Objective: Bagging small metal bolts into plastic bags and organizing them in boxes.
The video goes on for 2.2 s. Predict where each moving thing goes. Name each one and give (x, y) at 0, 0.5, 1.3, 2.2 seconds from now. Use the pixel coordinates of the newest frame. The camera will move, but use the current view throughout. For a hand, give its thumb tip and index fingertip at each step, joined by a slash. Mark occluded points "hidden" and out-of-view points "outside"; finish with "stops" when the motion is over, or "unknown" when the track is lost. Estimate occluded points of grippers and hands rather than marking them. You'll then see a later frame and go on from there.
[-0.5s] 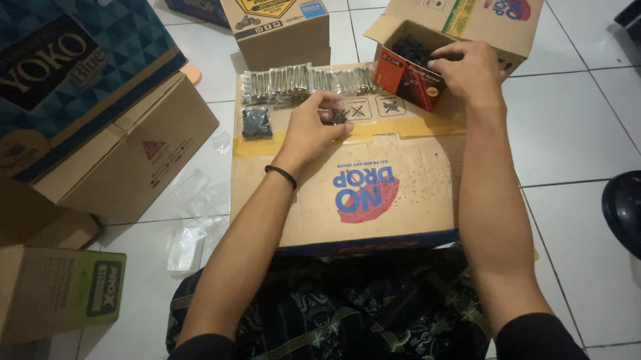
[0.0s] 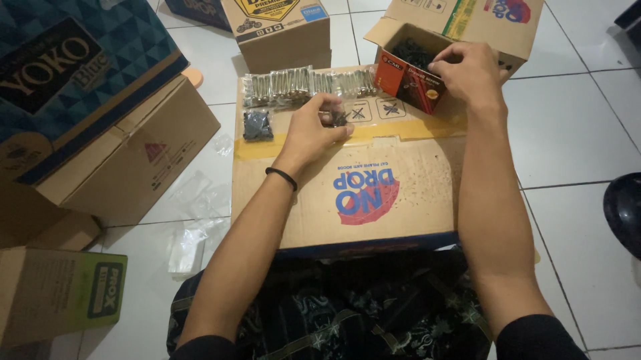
left hand: (351, 129)/(342, 106) (352, 129)/(345, 108) (350, 132)/(344, 104) (357, 122)/(346, 91)
right hand: (430, 65)/(434, 65) (425, 33)/(421, 33) (353, 96)/(354, 97) (400, 52)/(395, 45)

